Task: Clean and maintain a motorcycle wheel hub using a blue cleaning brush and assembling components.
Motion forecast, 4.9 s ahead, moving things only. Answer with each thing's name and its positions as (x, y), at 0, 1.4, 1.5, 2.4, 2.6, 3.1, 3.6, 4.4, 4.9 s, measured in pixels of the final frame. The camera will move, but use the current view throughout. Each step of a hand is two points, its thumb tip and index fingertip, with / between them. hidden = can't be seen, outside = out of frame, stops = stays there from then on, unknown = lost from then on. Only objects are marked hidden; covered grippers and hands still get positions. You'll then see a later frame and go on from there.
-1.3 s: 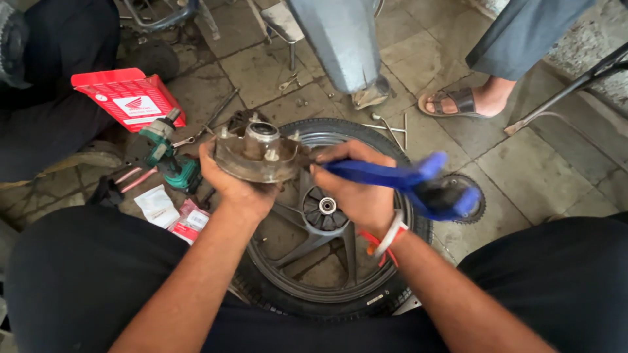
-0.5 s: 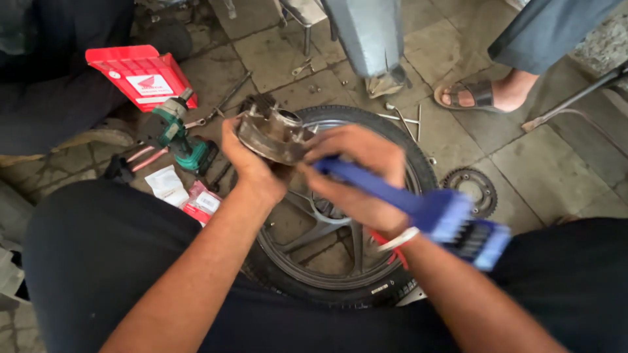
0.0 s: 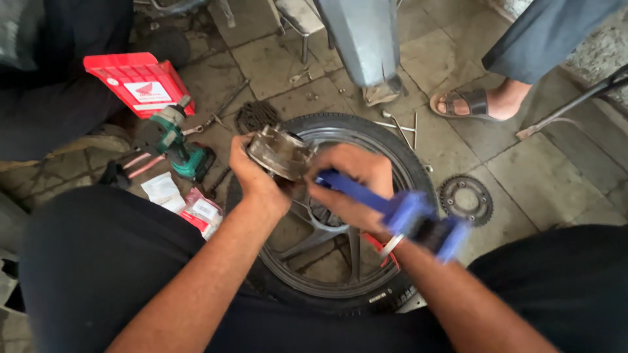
metal sprocket hub with four studs: (280, 154) (285, 156) (286, 155) (299, 168) (299, 171) (307, 177) (305, 183) stops
blue chain cleaning brush: (391, 208) (453, 155) (443, 181) (403, 161) (386, 164) (401, 132) (407, 164) (396, 153) (378, 192)
left hand: (247, 134)/(270, 134) (246, 135)/(285, 128) (250, 132)/(290, 130) (281, 131)/(309, 135) (284, 135)/(303, 137) (287, 136)/(311, 146) (298, 141)/(320, 152) (301, 143)/(317, 159) (306, 144)/(321, 160)
right hand: (309, 180)/(316, 169) (347, 148)/(357, 142) (334, 164)/(348, 154) (317, 169)/(325, 147) (316, 179)/(327, 171) (325, 172)/(339, 168) (332, 186)/(333, 162) (326, 199)/(328, 179) (321, 207)/(323, 191)

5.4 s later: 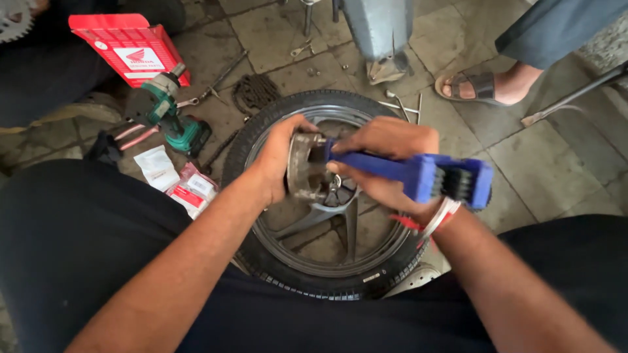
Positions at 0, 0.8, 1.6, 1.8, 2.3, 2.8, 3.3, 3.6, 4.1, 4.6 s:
metal sprocket hub with four studs: (308, 167) (309, 170) (308, 159) (308, 158) (308, 163) (306, 154) (314, 162) (321, 148) (305, 160) (303, 145)
blue chain cleaning brush: (407, 172) (407, 162) (407, 128) (398, 157) (406, 129) (405, 170) (407, 147) (491, 112) (510, 117) (443, 137)
left hand: (306, 121)/(324, 138) (310, 123)/(330, 145) (304, 114)/(319, 129) (305, 114)/(319, 127) (309, 121)/(326, 133) (307, 112)/(321, 125) (313, 122)/(328, 135) (345, 175)/(319, 118) (293, 121)/(319, 129) (273, 113)/(310, 110)
right hand: (328, 175)/(336, 157) (326, 190)/(331, 168) (322, 165)/(334, 148) (328, 172)/(337, 155) (330, 176)/(342, 161) (317, 173)/(334, 154) (339, 175)/(350, 158) (400, 137)/(418, 127) (412, 127)/(431, 108) (360, 148)/(373, 133)

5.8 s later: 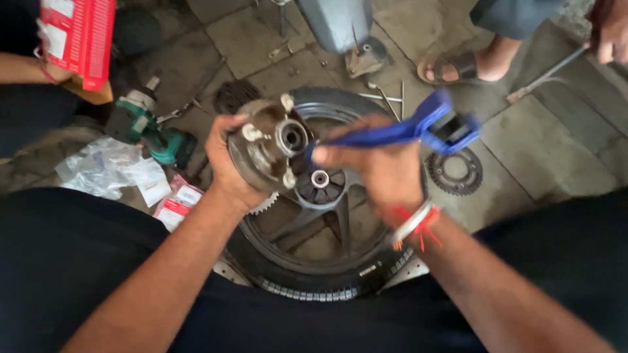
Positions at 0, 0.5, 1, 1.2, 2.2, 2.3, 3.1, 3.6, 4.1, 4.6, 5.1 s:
metal sprocket hub with four studs: (269, 144) (269, 145) (263, 139) (264, 139) (271, 146) (271, 149) (275, 151) (279, 154) (290, 156) (286, 155) (263, 173)
blue chain cleaning brush: (397, 133) (390, 175) (400, 176) (377, 205) (390, 163) (413, 135) (384, 139) (395, 136) (438, 123) (375, 140) hidden
left hand: (237, 115)/(277, 109) (233, 117)/(263, 107) (225, 108)/(267, 100) (225, 109)/(266, 99) (239, 114)/(274, 110) (236, 117)/(272, 111) (249, 117)/(282, 116) (255, 119)/(289, 119) (302, 151)/(279, 127) (300, 145)/(287, 134) (268, 132)/(276, 144)
right hand: (317, 158)/(331, 144) (319, 160)/(333, 143) (331, 149)/(342, 135) (328, 168)/(330, 151) (322, 178)/(333, 161) (331, 164)/(342, 148) (318, 170)/(332, 156) (325, 171)/(337, 156) (359, 148)/(376, 136) (366, 179)/(386, 173) outside

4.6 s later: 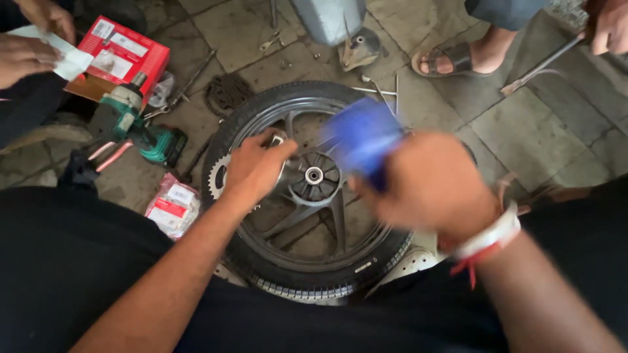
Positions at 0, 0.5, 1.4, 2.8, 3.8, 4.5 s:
metal sprocket hub with four studs: (278, 157) (254, 176) (257, 172) (281, 161) (283, 174) (289, 181)
blue chain cleaning brush: (365, 142) hidden hidden (427, 151) (392, 186) (402, 143)
left hand: (292, 147)/(278, 136) (259, 134)/(268, 146) (259, 133)/(269, 145) (253, 122)/(291, 121) (272, 133)/(306, 138) (280, 139)/(316, 148)
right hand: (357, 182)/(376, 175) outside/(614, 54) (509, 54)/(512, 55) (360, 167)/(364, 148) (328, 177)/(334, 158) (344, 195)/(342, 180)

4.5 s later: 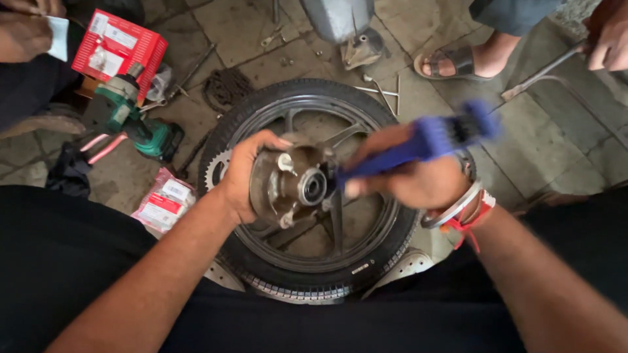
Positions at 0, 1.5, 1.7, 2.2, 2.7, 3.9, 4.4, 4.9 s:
metal sprocket hub with four studs: (290, 184) (286, 184) (288, 179) (298, 179) (307, 188) (297, 182) (299, 183) (312, 188)
blue chain cleaning brush: (410, 150) (386, 189) (425, 146) (424, 162) (437, 156) (476, 169) (432, 188) (423, 179)
left hand: (282, 140)/(319, 151) (278, 141)/(316, 151) (275, 138)/(309, 143) (288, 152)/(312, 154) (304, 167)/(327, 165) (292, 157)/(318, 151) (295, 158)/(320, 156) (310, 165)/(325, 164)
right hand: (348, 201)/(346, 186) (342, 206)/(336, 185) (351, 172)/(353, 146) (337, 167)/(351, 147) (349, 161)/(361, 146) (365, 179)/(377, 167) (336, 185)/(346, 162) (341, 179)/(354, 165)

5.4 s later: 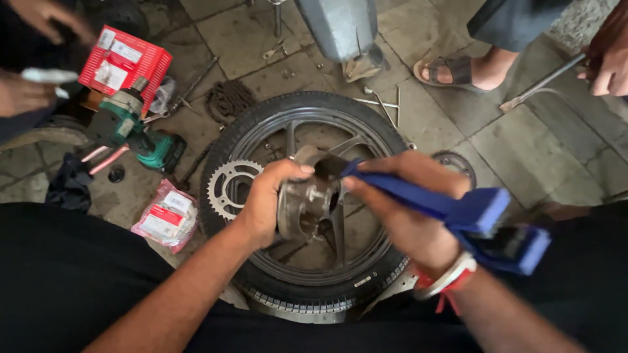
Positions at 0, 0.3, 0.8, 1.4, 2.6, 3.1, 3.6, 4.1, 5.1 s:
metal sprocket hub with four studs: (307, 199) (301, 193) (302, 196) (308, 201) (303, 201) (308, 197) (298, 192) (284, 182) (287, 187)
blue chain cleaning brush: (437, 204) (468, 167) (436, 176) (437, 205) (444, 160) (431, 188) (420, 193) (458, 157) (492, 157)
left hand: (300, 167)/(319, 172) (294, 159)/(320, 160) (299, 168)/(323, 174) (301, 171)/(327, 174) (291, 169)/(328, 168) (300, 168)/(329, 169) (300, 170)/(321, 169) (307, 193)/(279, 161) (266, 150)/(301, 154)
right hand: (348, 184)/(362, 169) (364, 181)/(373, 167) (342, 189)/(348, 175) (342, 184)/(358, 167) (341, 184)/(346, 169) (344, 175)/(356, 164) (341, 181)/(353, 167) (371, 175)/(381, 165) (388, 157)/(398, 143)

